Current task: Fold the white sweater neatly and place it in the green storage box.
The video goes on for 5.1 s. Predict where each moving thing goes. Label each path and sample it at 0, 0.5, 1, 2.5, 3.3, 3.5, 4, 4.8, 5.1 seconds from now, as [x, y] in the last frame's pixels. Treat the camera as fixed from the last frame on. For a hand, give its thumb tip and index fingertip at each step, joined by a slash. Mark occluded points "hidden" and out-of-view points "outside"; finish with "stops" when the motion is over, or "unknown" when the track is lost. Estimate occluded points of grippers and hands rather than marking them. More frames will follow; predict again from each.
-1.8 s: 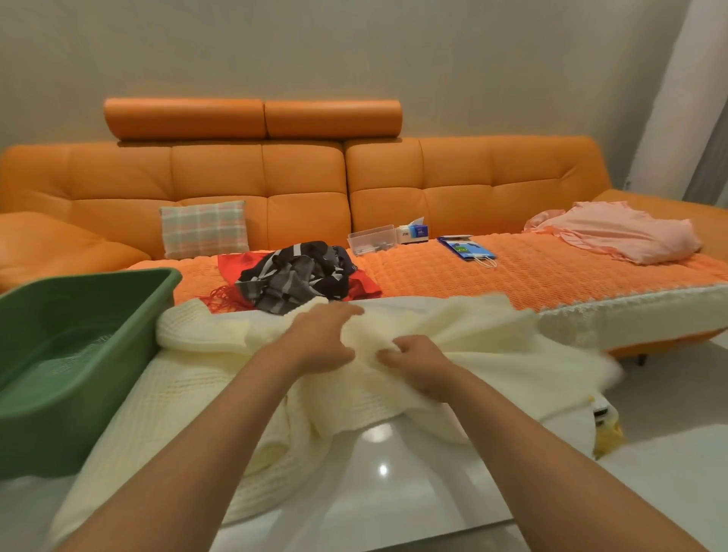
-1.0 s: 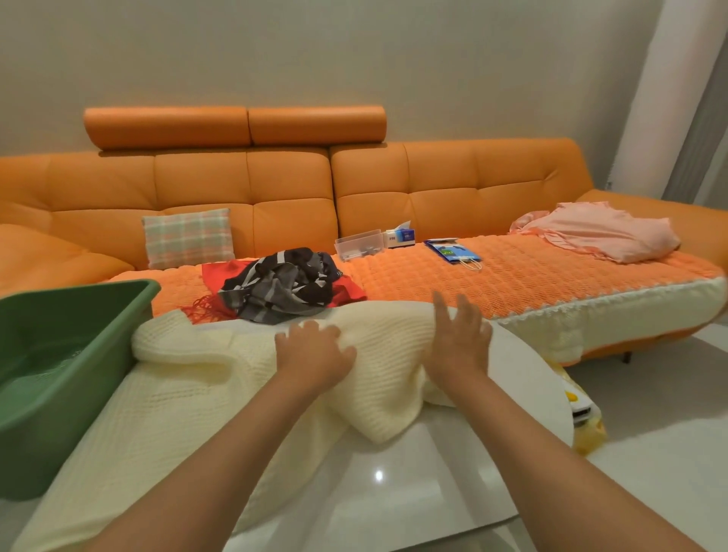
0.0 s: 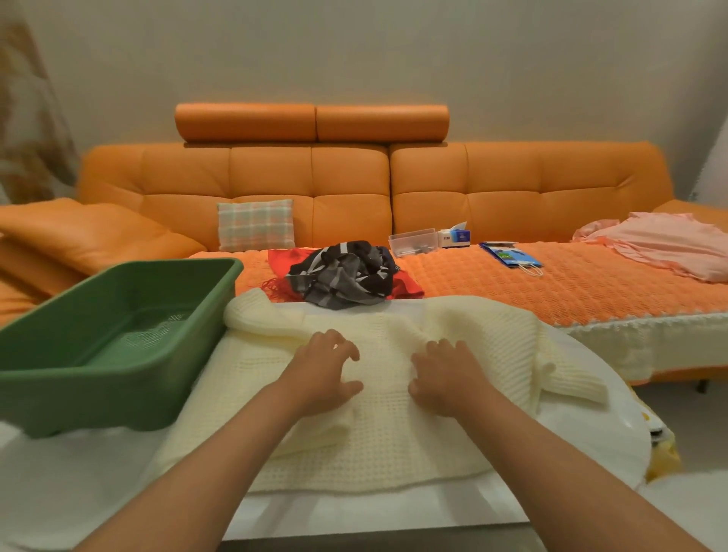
white knitted sweater: [370, 393] [358, 397] [370, 400] [364, 403] [395, 397] [393, 388] [393, 386] [399, 380] [395, 381]
left hand: [364, 381]/[361, 357] [369, 407]/[337, 414] [380, 360]/[368, 329] [223, 433]/[246, 367] [311, 383]/[320, 380] [316, 358]/[326, 340] [321, 319]/[317, 293] [309, 352]/[301, 335] [313, 381]/[311, 358]
right hand: [413, 374]/[416, 359] [387, 373]/[397, 359] [410, 336]/[412, 320] [346, 336]/[328, 318] [407, 358]/[415, 381] [415, 327]/[411, 333] [413, 279]/[411, 284] [418, 353]/[439, 352] [433, 346]/[446, 353]

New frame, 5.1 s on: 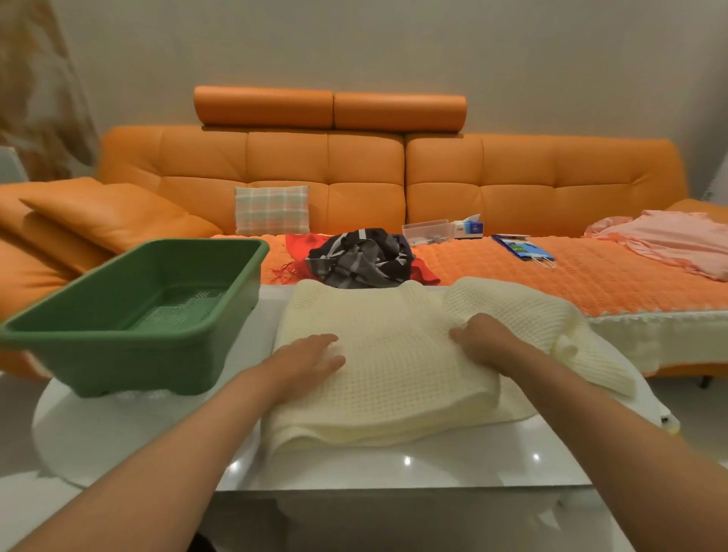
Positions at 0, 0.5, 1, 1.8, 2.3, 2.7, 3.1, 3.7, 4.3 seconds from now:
white knitted sweater: [419, 359] [420, 355] [425, 350] [423, 365] [395, 374] [403, 378] [421, 378] [406, 370] [394, 364]
left hand: [342, 355]/[338, 335] [319, 461]/[340, 393] [311, 395]/[325, 376] [336, 378]/[329, 400] [336, 339]/[302, 345] [376, 328]/[386, 309] [430, 306]/[448, 295] [395, 292]/[393, 290] [344, 286]/[357, 274]
right hand: [455, 327]/[467, 335] [409, 395]/[398, 375] [453, 404]/[426, 361] [466, 357]/[439, 329] [421, 353]/[396, 348] [477, 309]/[483, 288] [486, 334]/[503, 336] [437, 307]/[436, 304] [410, 296]/[416, 302]

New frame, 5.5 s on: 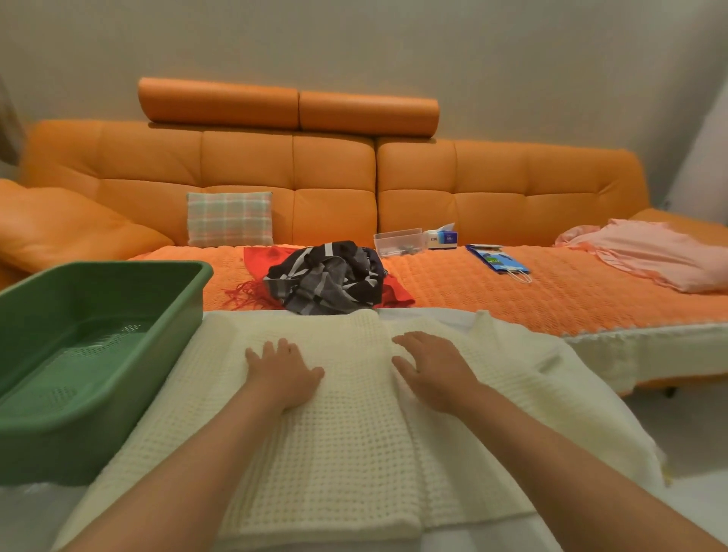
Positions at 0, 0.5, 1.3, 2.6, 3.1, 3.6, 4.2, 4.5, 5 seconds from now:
white knitted sweater: [358, 415] [388, 411] [430, 405] [343, 399] [349, 417] [359, 429] [341, 428] [366, 423] [382, 410]
left hand: [318, 364]/[294, 344] [471, 344]/[486, 323] [483, 340]/[474, 342] [422, 385]/[434, 358] [295, 369]/[338, 381] [287, 419]/[308, 448] [397, 430]/[396, 382] [394, 329]/[389, 349] [395, 319]/[390, 324]
right hand: [397, 353]/[394, 334] [498, 368]/[507, 345] [550, 366]/[570, 352] [490, 417]/[477, 357] [496, 425]/[472, 426] [484, 472]/[478, 489] [431, 517]/[416, 479] [525, 394]/[502, 395] [500, 429]/[505, 412]

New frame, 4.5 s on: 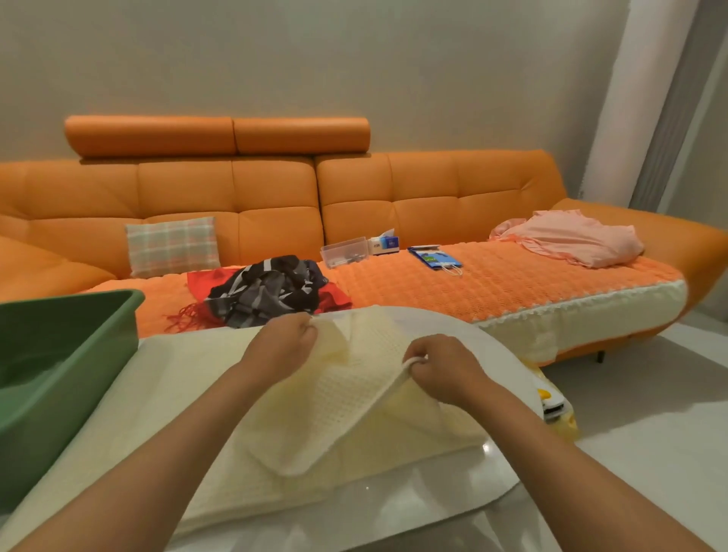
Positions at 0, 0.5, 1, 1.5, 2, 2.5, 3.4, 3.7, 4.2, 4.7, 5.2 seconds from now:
white knitted sweater: [284, 410] [305, 399] [330, 383] [451, 308] [355, 352] [318, 376] [312, 395] [317, 399] [319, 388] [325, 381] [217, 418]
left hand: [309, 325]/[303, 343] [317, 318]/[316, 323] [372, 286]/[377, 287] [470, 180]/[472, 184] [346, 269]/[348, 272] [303, 301]/[310, 293] [347, 311]/[349, 304] [365, 343]/[358, 322] [425, 324]/[452, 309] [364, 289]/[372, 288] [191, 322]/[202, 313]
right hand: [420, 364]/[403, 368] [401, 397]/[411, 384] [469, 322]/[461, 322] [596, 206]/[589, 211] [440, 299]/[433, 306] [362, 367]/[364, 375] [365, 355]/[360, 341] [401, 352]/[415, 332] [463, 350]/[447, 332] [422, 326]/[427, 326] [227, 357]/[229, 375]

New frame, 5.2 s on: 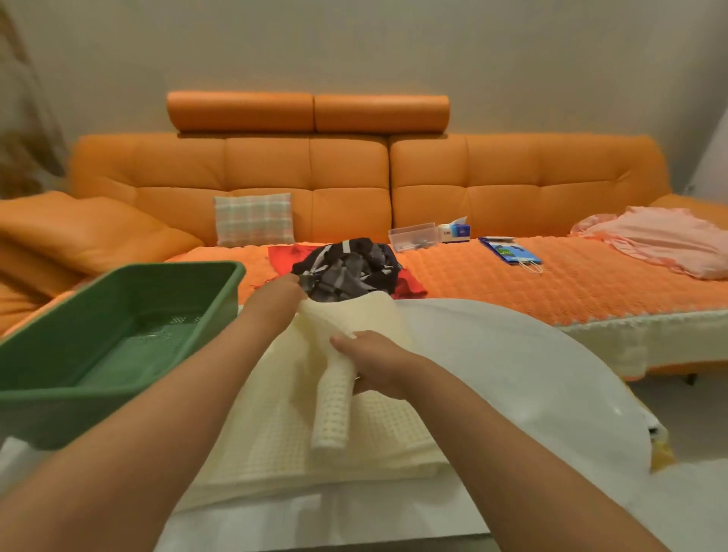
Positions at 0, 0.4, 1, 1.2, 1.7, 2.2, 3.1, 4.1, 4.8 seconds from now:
white knitted sweater: [313, 393] [326, 392] [390, 417] [388, 411] [368, 375] [378, 393] [371, 427] [365, 421] [365, 406]
left hand: [289, 300]/[297, 292] [273, 374]/[299, 346] [342, 425]/[351, 410] [340, 422]/[349, 372] [312, 376]/[324, 352] [278, 390]/[303, 398] [295, 384]/[325, 355] [313, 486]/[323, 399] [254, 429]/[270, 399]
right hand: [332, 340]/[329, 356] [277, 411]/[302, 380] [411, 417]/[403, 367] [406, 450]/[399, 373] [440, 365]/[433, 343] [465, 375]/[453, 370] [392, 430]/[385, 430] [449, 415]/[413, 390] [435, 374]/[431, 382]

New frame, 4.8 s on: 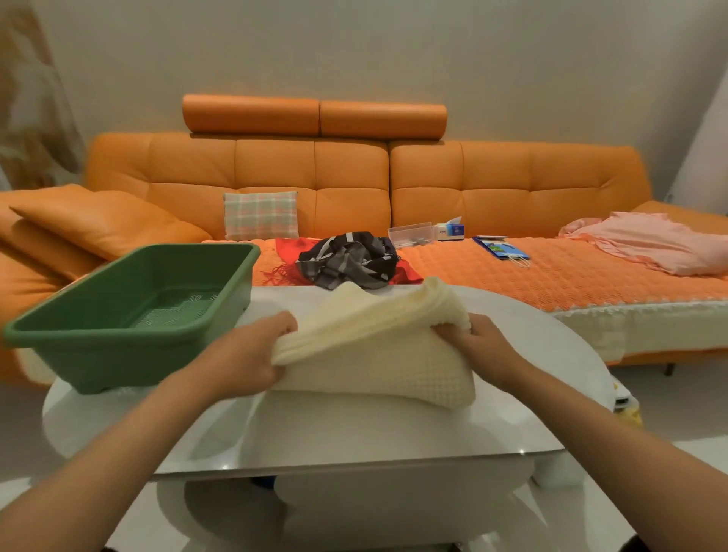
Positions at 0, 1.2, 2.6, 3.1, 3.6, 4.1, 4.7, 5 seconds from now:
white knitted sweater: [373, 347] [337, 341] [334, 353] [326, 356] [299, 317] [156, 256] [173, 306] [175, 303]
left hand: [280, 366]/[293, 341] [316, 308]/[337, 299] [336, 335]/[324, 331] [313, 330]/[289, 303] [286, 284]/[274, 243] [140, 220]/[130, 188] [167, 294]/[161, 279] [174, 336]/[171, 291]
right hand: [432, 320]/[429, 330] [398, 343]/[388, 352] [349, 323]/[379, 305] [343, 333]/[354, 305] [332, 282]/[338, 260] [193, 213]/[202, 201] [194, 295]/[201, 286] [198, 299]/[211, 289]

